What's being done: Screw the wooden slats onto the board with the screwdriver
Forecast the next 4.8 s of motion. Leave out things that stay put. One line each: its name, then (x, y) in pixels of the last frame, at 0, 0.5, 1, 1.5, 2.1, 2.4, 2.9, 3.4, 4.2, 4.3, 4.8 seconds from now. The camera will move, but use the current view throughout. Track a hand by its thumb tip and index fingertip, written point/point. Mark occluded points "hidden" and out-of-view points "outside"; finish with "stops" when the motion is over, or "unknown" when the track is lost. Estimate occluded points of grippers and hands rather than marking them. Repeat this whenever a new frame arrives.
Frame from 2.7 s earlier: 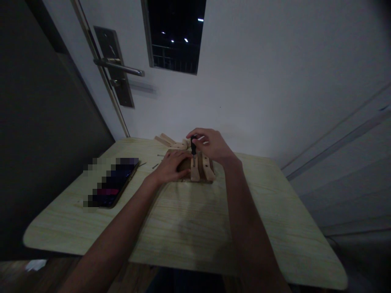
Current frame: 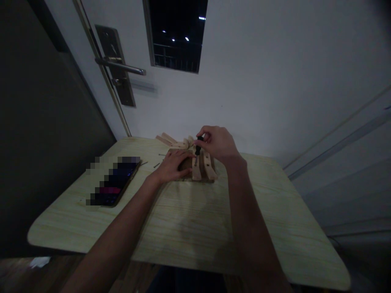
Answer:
right hand: (194, 142)/(196, 139) (198, 140)/(192, 138) (193, 142)/(193, 139) (194, 141)/(188, 139) (195, 141)/(198, 143) (196, 139)/(190, 140) (195, 143)/(192, 142) (199, 138)/(191, 138) (196, 140)/(191, 137) (198, 139)/(191, 136) (193, 143)/(194, 141)

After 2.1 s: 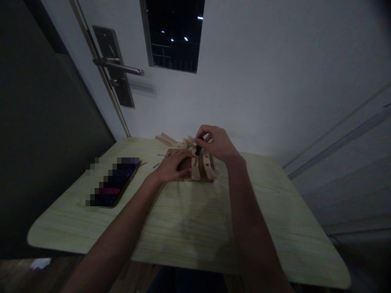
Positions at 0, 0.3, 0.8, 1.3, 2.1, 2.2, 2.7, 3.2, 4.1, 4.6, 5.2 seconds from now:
right hand: (194, 140)/(196, 142) (195, 139)/(189, 140) (194, 143)/(191, 142) (198, 138)/(190, 138) (195, 140)/(190, 137) (197, 139)/(190, 136) (192, 143)/(193, 141) (196, 142)/(193, 143) (196, 139)/(190, 135) stops

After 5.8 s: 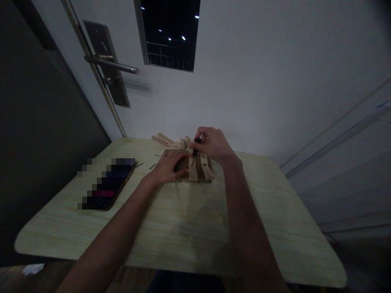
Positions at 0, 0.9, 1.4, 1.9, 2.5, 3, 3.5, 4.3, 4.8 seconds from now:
small black screwdriver: (196, 149) (195, 148) (195, 148) (194, 148) (195, 150) (193, 147) (196, 145) (201, 138) (199, 149)
left hand: (188, 171)/(190, 157) (190, 171)/(190, 158) (189, 171)/(190, 159) (189, 167)/(191, 159) (193, 173)/(192, 160) (193, 173)/(191, 161) (187, 176)/(191, 159) (192, 186)/(192, 158) (192, 185)/(192, 158)
right hand: (189, 143)/(194, 143) (192, 144)/(190, 142) (191, 147)/(183, 143) (189, 150)/(190, 148) (193, 146)/(188, 144) (192, 145)/(184, 141) (196, 142)/(193, 138) (203, 135)/(199, 132) (204, 148)/(198, 142)

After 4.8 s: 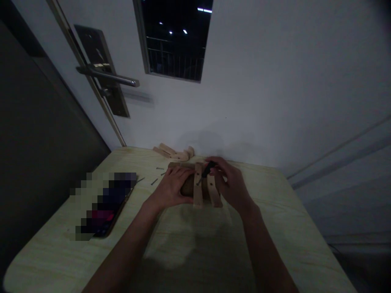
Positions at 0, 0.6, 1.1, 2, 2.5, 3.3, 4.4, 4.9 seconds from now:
left hand: (197, 205)/(197, 174) (198, 204)/(196, 173) (199, 200)/(196, 171) (193, 185)/(195, 171) (195, 187)/(195, 169) (193, 186)/(197, 168) (189, 175)/(193, 170) (197, 167)/(202, 160)
right hand: (213, 169)/(205, 162) (204, 167)/(199, 160) (196, 168)/(196, 163) (206, 167)/(207, 159) (203, 168)/(206, 165) (201, 167)/(200, 161) (206, 172)/(195, 157) (205, 170)/(200, 157)

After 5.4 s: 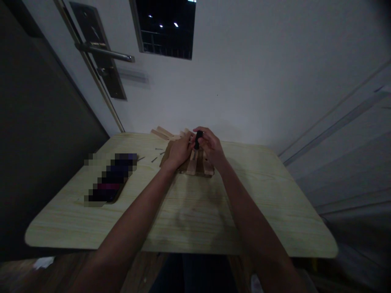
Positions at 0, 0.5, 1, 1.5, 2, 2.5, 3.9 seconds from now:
right hand: (197, 137)/(194, 131) (196, 140)/(195, 131) (191, 141)/(191, 131) (197, 141)/(192, 132) (190, 144)/(190, 133) (194, 146)/(192, 133) (195, 145)/(190, 136)

